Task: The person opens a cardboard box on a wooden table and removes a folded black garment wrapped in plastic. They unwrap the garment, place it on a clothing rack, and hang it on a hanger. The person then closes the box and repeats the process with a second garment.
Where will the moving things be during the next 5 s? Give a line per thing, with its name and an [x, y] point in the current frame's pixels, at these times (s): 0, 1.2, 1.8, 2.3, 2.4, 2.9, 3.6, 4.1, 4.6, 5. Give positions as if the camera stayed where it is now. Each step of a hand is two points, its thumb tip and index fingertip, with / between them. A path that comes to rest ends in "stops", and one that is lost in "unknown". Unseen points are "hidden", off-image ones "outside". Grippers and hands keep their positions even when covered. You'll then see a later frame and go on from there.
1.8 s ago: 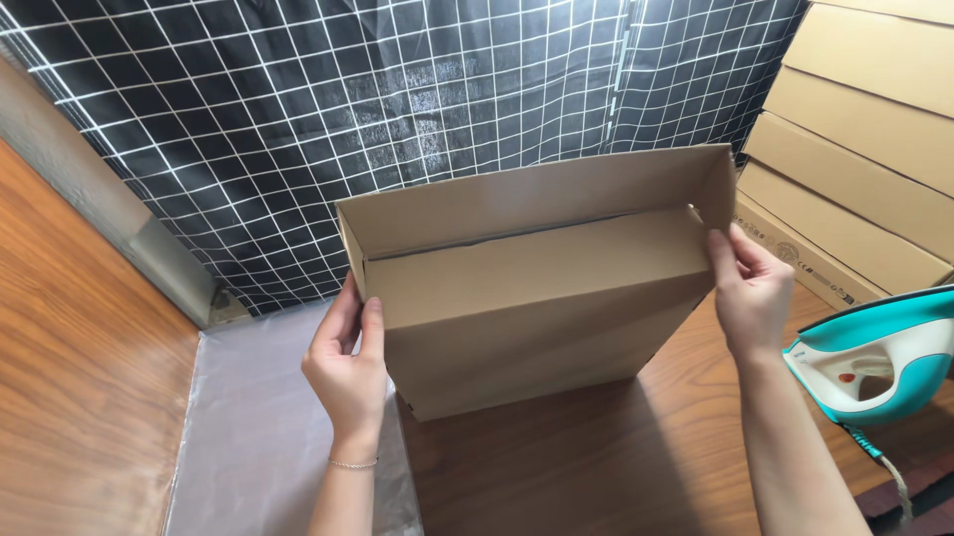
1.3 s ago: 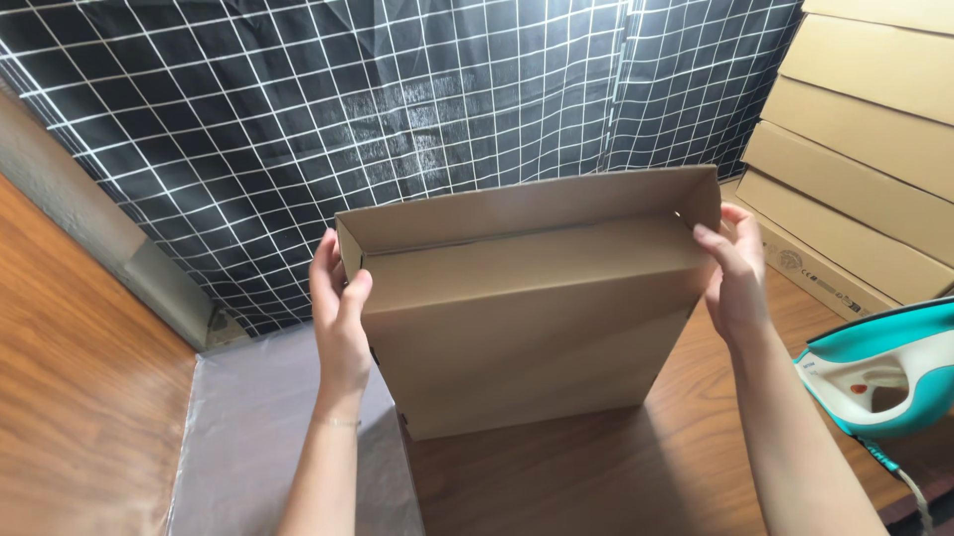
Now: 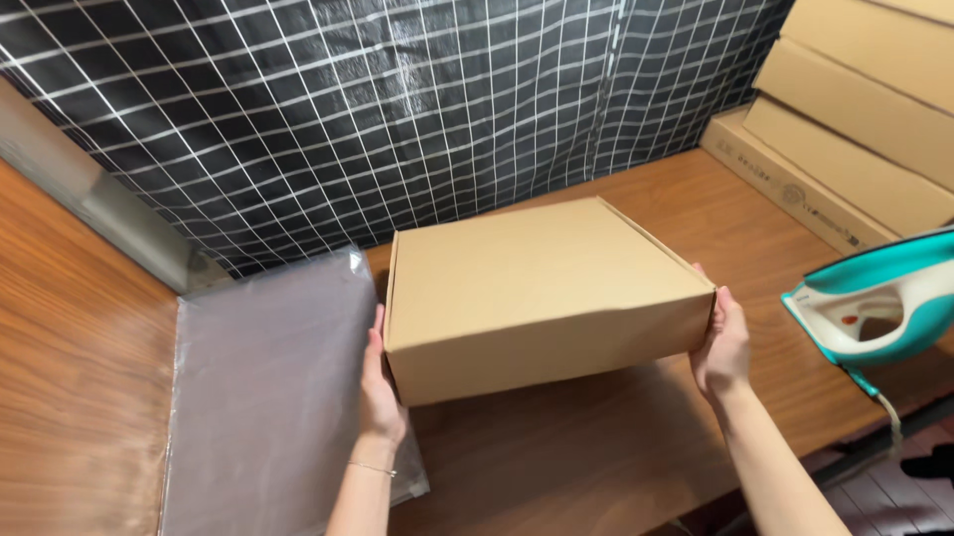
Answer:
brown cardboard mailer box: [540, 298] [506, 352] outside outside hidden hidden hidden hidden hidden outside
left hand: [370, 331]/[381, 306] outside/[364, 485] outside unknown
right hand: [725, 290]/[694, 267] [684, 358]/[664, 343] [604, 447]/[576, 424] outside outside outside unknown

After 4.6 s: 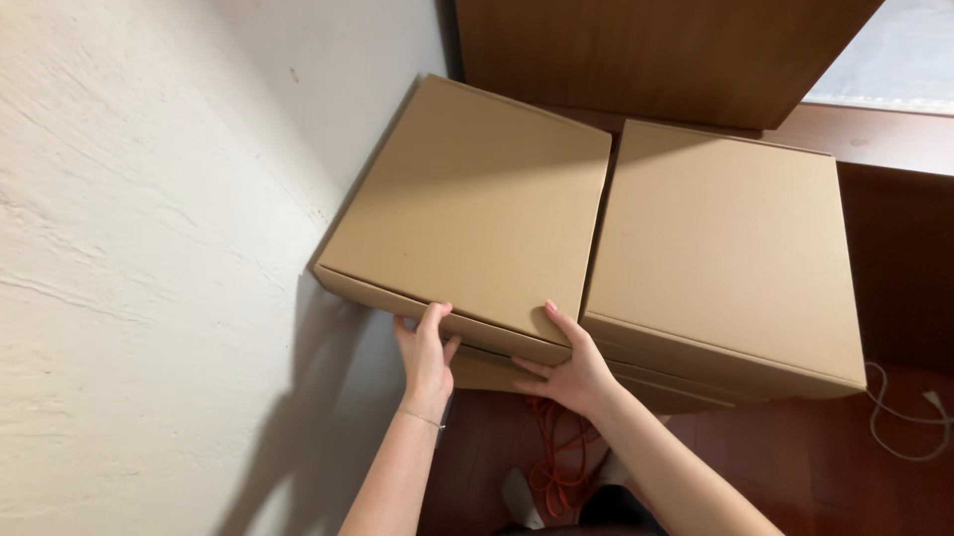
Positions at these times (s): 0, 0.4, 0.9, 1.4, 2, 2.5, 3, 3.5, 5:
brown cardboard mailer box: [470, 216] [487, 244] [492, 269] [499, 264] [495, 252] stops
brown cardboard mailer box: [723, 250] [723, 250] [723, 250] [723, 250] [723, 250] [723, 250] [723, 250] [658, 253] [664, 240]
left hand: [455, 294]/[396, 309] [474, 298]/[429, 315] [477, 312]/[458, 330] [469, 325]/[452, 332] [422, 326]/[423, 316] [490, 293]/[484, 278] [699, 327]/[651, 314] [713, 315]/[640, 339] [826, 310]/[767, 345]
right hand: [541, 303]/[551, 321] [558, 304]/[548, 337] [551, 322]/[546, 360] [558, 342]/[550, 366] [581, 266]/[561, 261] [847, 273]/[822, 261] outside outside [836, 127]/[808, 145]

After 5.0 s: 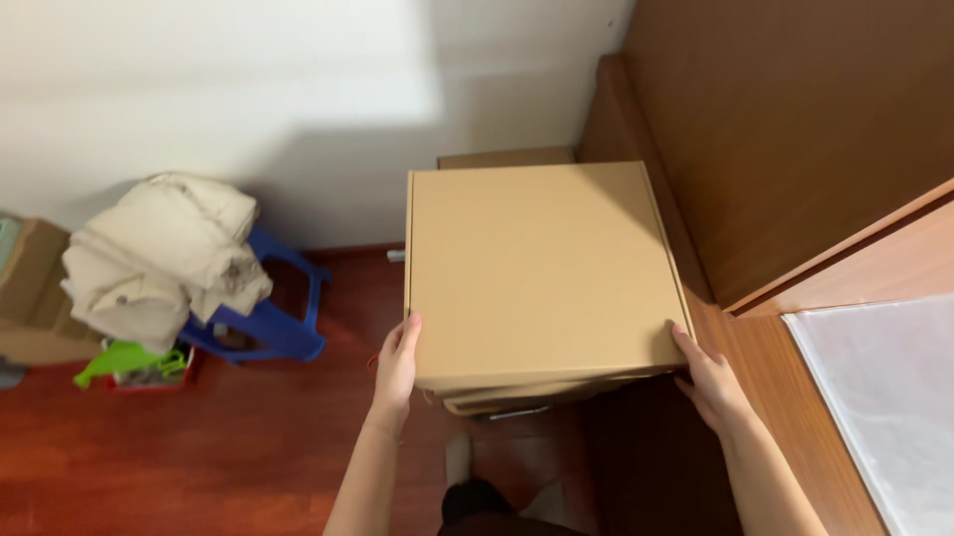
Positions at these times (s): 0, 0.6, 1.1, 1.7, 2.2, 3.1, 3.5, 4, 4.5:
brown cardboard mailer box: [540, 275] [555, 322] [579, 418] outside outside outside outside outside outside
left hand: [426, 305]/[418, 318] [402, 367]/[412, 361] [392, 433]/[407, 422] [667, 516]/[653, 491] outside outside outside outside outside
right hand: [668, 312]/[679, 339] [720, 392]/[709, 388] outside outside outside outside outside outside unknown

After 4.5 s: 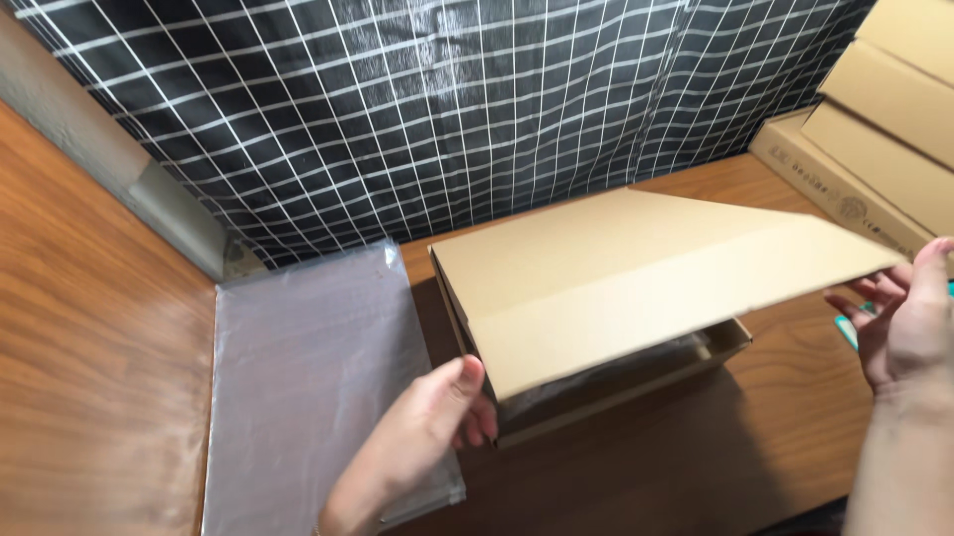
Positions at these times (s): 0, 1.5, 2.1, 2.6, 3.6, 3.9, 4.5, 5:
brown cardboard mailer box: [611, 305] [566, 259] [568, 249] [569, 262] [575, 268] stops
clear plastic zip bag: [604, 380] [572, 321] [581, 324] [581, 324] [592, 334] [596, 332] [587, 353] [382, 436]
folded black garment: hidden [572, 295] [583, 291] [583, 291] [593, 316] [601, 317] [591, 342] [387, 417]
left hand: [472, 362]/[486, 418] [536, 318]/[483, 295] [464, 256]/[415, 230] [435, 235]/[421, 199] [550, 333]/[488, 321] [548, 316]/[532, 324] [507, 310]/[493, 334] [262, 416]/[279, 426]
right hand: [949, 244]/[861, 250] [642, 296]/[665, 278] [667, 222]/[699, 182] [698, 287]/[695, 251] [654, 302]/[684, 292] [647, 311]/[664, 329] [639, 288]/[643, 298] [438, 355]/[451, 369]

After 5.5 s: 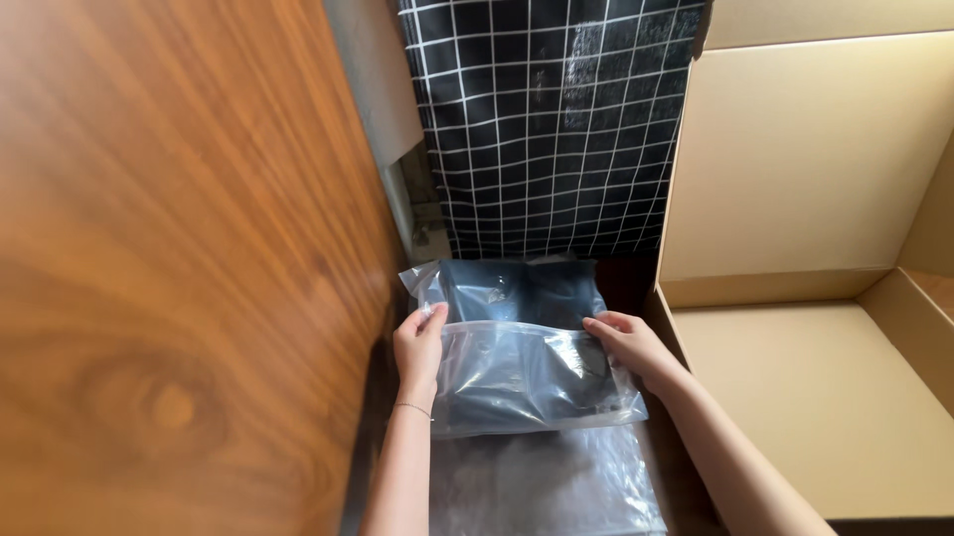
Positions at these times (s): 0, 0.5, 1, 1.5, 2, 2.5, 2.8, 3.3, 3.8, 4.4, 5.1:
clear plastic zip bag: [525, 354] [516, 336] [520, 342] [519, 374] [515, 392] [513, 397] [513, 396] [511, 389] stops
folded black garment: [529, 339] [517, 323] stops
left hand: [450, 308]/[444, 305] [442, 318]/[426, 305] [434, 344]/[417, 326] [412, 445]/[392, 436] [393, 517]/[409, 499] [400, 516]/[409, 493] [395, 509]/[407, 490] [389, 509]/[402, 491] [386, 507]/[400, 490] [384, 508]/[398, 491] [445, 500]/[442, 509]
right hand: [582, 325]/[587, 329] [587, 313]/[600, 314] [629, 352]/[630, 334] [656, 450]/[644, 436] outside/[496, 521] [405, 534]/outside [406, 520]/[414, 532] [491, 507]/[491, 523] [585, 496]/[589, 502] [640, 492]/[639, 497] [527, 516]/[530, 508]

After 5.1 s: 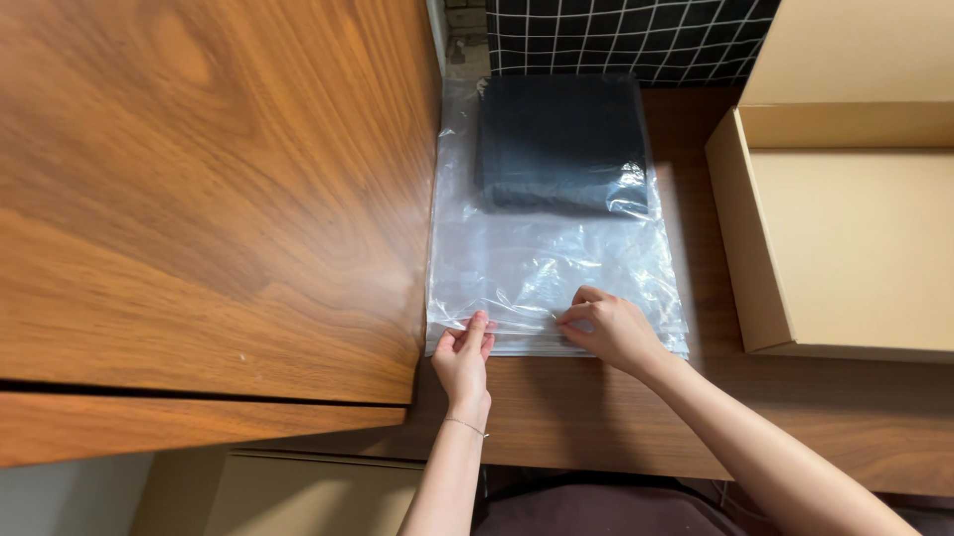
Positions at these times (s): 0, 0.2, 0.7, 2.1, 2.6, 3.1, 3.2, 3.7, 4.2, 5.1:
clear plastic zip bag: [555, 208] [556, 212] [557, 209] [544, 225] [550, 234] [555, 222] [562, 220] [569, 212] [582, 215] [582, 215]
folded black garment: [563, 144] [563, 144] [563, 144] [554, 189] [543, 280] [546, 314] [554, 314] [531, 473] [552, 464] [566, 219]
left hand: [483, 313]/[479, 323] [484, 307]/[479, 322] [530, 324]/[548, 341] [543, 217]/[542, 226] [524, 327]/[520, 332] [530, 342]/[505, 348] [527, 348]/[505, 352] [453, 495]/[449, 479] [489, 454]/[474, 428] [505, 207]/[476, 185]
right hand: [564, 332]/[567, 326] [540, 339]/[544, 314] [542, 266]/[537, 266] [564, 125]/[568, 116] [568, 137]/[569, 117] [529, 225]/[516, 212] [534, 228]/[520, 215] [535, 264]/[520, 215] [528, 262]/[519, 262] [636, 204]/[655, 184]

